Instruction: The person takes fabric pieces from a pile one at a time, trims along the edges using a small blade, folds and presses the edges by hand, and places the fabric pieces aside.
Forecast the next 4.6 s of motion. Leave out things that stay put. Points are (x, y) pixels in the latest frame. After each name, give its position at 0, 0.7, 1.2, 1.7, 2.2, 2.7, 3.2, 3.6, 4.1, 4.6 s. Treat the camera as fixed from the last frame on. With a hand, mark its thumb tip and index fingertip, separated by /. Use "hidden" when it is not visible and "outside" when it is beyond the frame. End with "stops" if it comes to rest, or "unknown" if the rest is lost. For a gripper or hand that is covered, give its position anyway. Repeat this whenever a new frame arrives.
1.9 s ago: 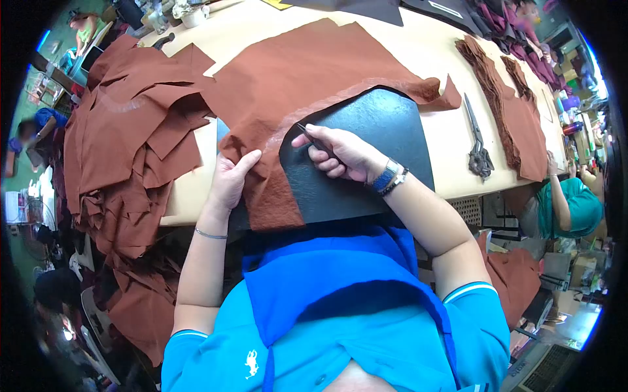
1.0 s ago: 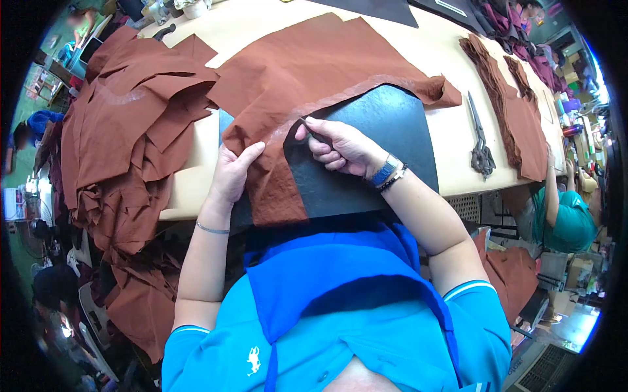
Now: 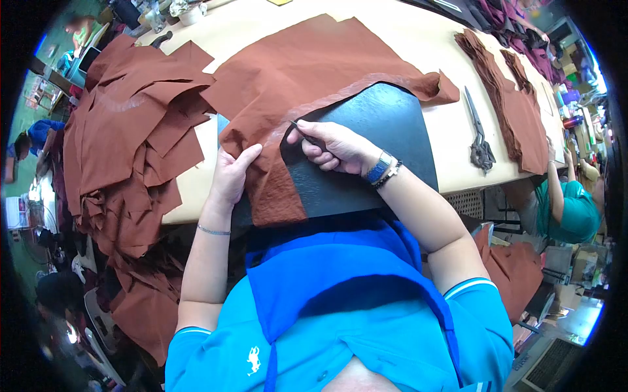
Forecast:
rust-brown fabric piece: (299, 71) (336, 69) (335, 65) (330, 65) (325, 63) (324, 64) (292, 94) (270, 92) (323, 169) (331, 163)
small black thread snips: (310, 138) (402, 128) (389, 119) (387, 118) (386, 118) (416, 122) (465, 107) stops
left hand: (257, 145)/(258, 127) (351, 118)/(347, 109) (346, 107)/(343, 106) (346, 106)/(343, 107) (346, 107)/(343, 105) (339, 105)/(341, 100) (288, 49)/(254, 43) (284, 131)/(261, 91) (368, 142)/(356, 123) (355, 126)/(357, 119)
right hand: (301, 122)/(294, 143) (403, 113)/(387, 122) (385, 103)/(371, 114) (384, 100)/(369, 112) (384, 103)/(371, 114) (415, 99)/(397, 109) (403, 102)/(410, 88) (387, 144)/(392, 119) (447, 68)/(443, 52) (382, 123)/(375, 118)

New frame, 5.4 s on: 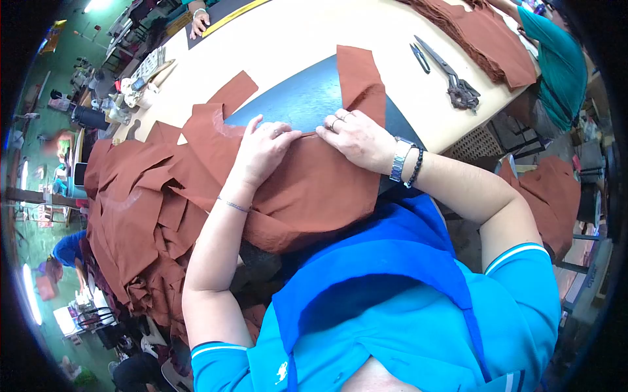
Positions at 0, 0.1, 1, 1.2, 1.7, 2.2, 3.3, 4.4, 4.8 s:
rust-brown fabric piece: (299, 181) (298, 180) (288, 179) (289, 179) (342, 154) (344, 159) (344, 134) (336, 141) (335, 142)
left hand: (286, 140)/(297, 133) (276, 140)/(286, 134) (269, 130)/(273, 121) (243, 137)/(234, 129) (331, 211)/(313, 166) (294, 154)/(289, 144) (287, 176)/(286, 168) (263, 194)/(268, 188) (252, 198)/(257, 194)
right hand: (336, 142)/(325, 130) (335, 142)/(324, 130) (331, 139)/(318, 132) (357, 142)/(358, 134) (340, 94)/(333, 80) (327, 112)/(310, 102) (316, 186)/(296, 149) (304, 215)/(282, 177) (301, 218)/(275, 181)

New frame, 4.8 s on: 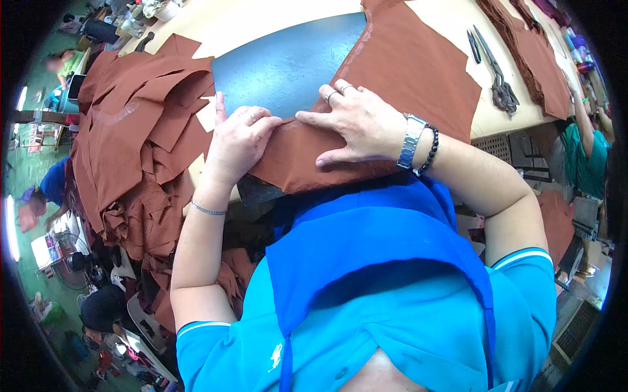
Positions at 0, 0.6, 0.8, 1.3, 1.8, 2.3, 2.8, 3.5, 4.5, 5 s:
rust-brown fabric piece: (388, 88) (355, 120) (353, 111) (138, 275) (150, 323) (178, 295) stops
rust-brown fabric piece: (116, 122) (116, 122) (116, 122) (116, 122) (116, 122) (116, 122) (116, 120) (327, 74) (309, 56) (318, 51)
small black thread snips: (474, 46) (474, 46) (474, 46) (474, 46) (474, 46) (474, 46) (474, 46) (474, 46) (470, 44) (373, 94)
left hand: (270, 127)/(276, 124) (294, 196)/(264, 177) (295, 176)/(281, 163) (120, 338)/(115, 323) (117, 301)/(119, 301) (126, 254)/(126, 253) (119, 131)/(114, 126) (309, 166)/(315, 157) (250, 149)/(227, 150) (227, 175)/(244, 160)
right hand: (323, 161)/(303, 113) (351, 152)/(335, 93) (318, 157)/(311, 104) (348, 75)/(341, 49) (346, 82)/(338, 58) (343, 87)/(338, 64) (343, 86)/(340, 65) (417, 18)/(417, 3) (468, 48)/(469, 39) (358, 106)/(357, 83)

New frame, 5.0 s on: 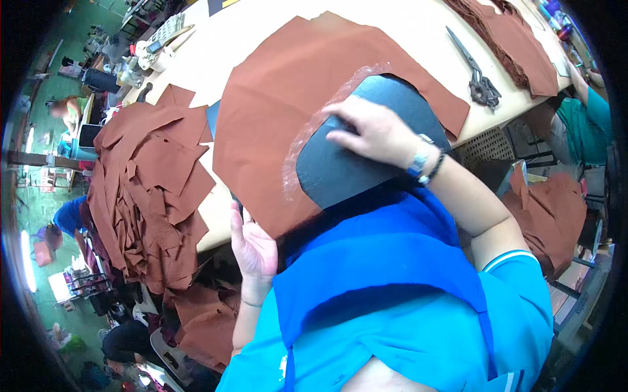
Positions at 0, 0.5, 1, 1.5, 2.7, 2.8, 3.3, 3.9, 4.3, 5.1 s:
rust-brown fabric piece: (289, 93) (278, 92) (276, 91) (269, 98) (295, 88) (295, 88) (288, 73) (281, 73) (279, 74) (293, 83)
small black thread snips: (345, 122) (316, 140) (298, 159) (295, 163) (335, 153) (350, 147) (387, 90) (380, 85) (378, 85) (439, 51)
left hand: (228, 212)/(243, 198) (255, 180)/(251, 168) (246, 188)/(235, 166) (248, 187)/(236, 164) (217, 187)/(200, 174) (201, 168)/(177, 153) (339, 87)/(337, 85) (337, 87)/(336, 84) (336, 87)/(335, 85) (306, 126)/(300, 85)
right hand: (334, 137)/(331, 115) (313, 137)/(311, 145) (284, 145)/(280, 169) (283, 148)/(282, 171) (325, 140)/(323, 162) (341, 134)/(336, 155) (387, 79)/(373, 94) (378, 72)/(367, 87) (376, 73)/(365, 87) (431, 52)/(435, 56)

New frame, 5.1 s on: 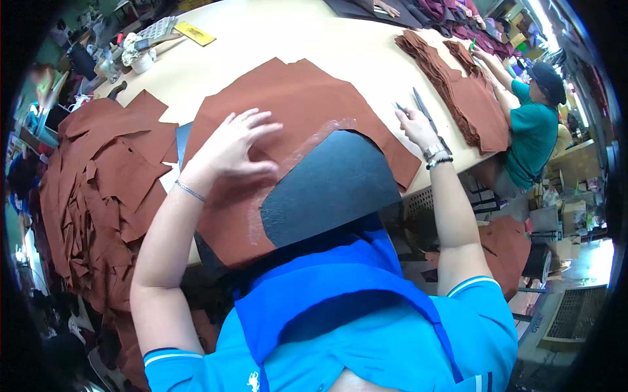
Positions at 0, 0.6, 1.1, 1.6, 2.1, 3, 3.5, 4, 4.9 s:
rust-brown fabric piece: (270, 122) (207, 145) (273, 198) (285, 194) (282, 199) (267, 198) (267, 195) (320, 189) (320, 194)
left hand: (274, 166)/(275, 125) (246, 189)/(211, 151) (318, 173)/(307, 152) (304, 156)/(305, 151) (282, 156)/(298, 156) (257, 148)/(270, 145) (236, 146)/(236, 135) (311, 225)/(294, 182) (278, 171)/(281, 163)
right hand: (396, 111)/(398, 114) (352, 149)/(346, 134) (391, 73)/(384, 59) (331, 149)/(324, 145) (335, 163)/(325, 151) (309, 164)/(290, 148) (340, 176)/(347, 162) (328, 111)/(323, 94) (303, 192)/(298, 147)

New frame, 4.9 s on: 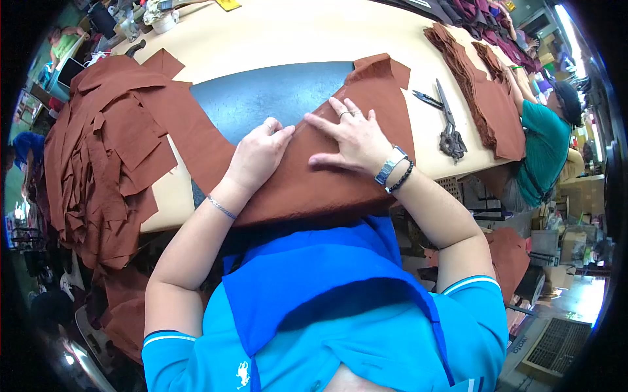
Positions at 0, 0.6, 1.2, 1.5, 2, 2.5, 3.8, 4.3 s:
rust-brown fabric piece: (329, 167) (312, 174) (306, 172) (301, 172) (296, 174) (285, 183) (120, 316) (123, 327)
left hand: (288, 137)/(293, 130) (267, 156)/(269, 148) (248, 161)/(249, 158) (233, 165)/(245, 160) (219, 163)/(228, 158) (214, 191)/(188, 162) (90, 292)/(88, 299) (64, 210)/(59, 208)
right hand: (311, 163)/(312, 116) (295, 168)/(294, 128) (275, 189)/(270, 147) (270, 196)/(259, 153) (262, 202)/(246, 157) (292, 189)/(281, 143) (286, 117)/(280, 96) (284, 118)/(280, 101)

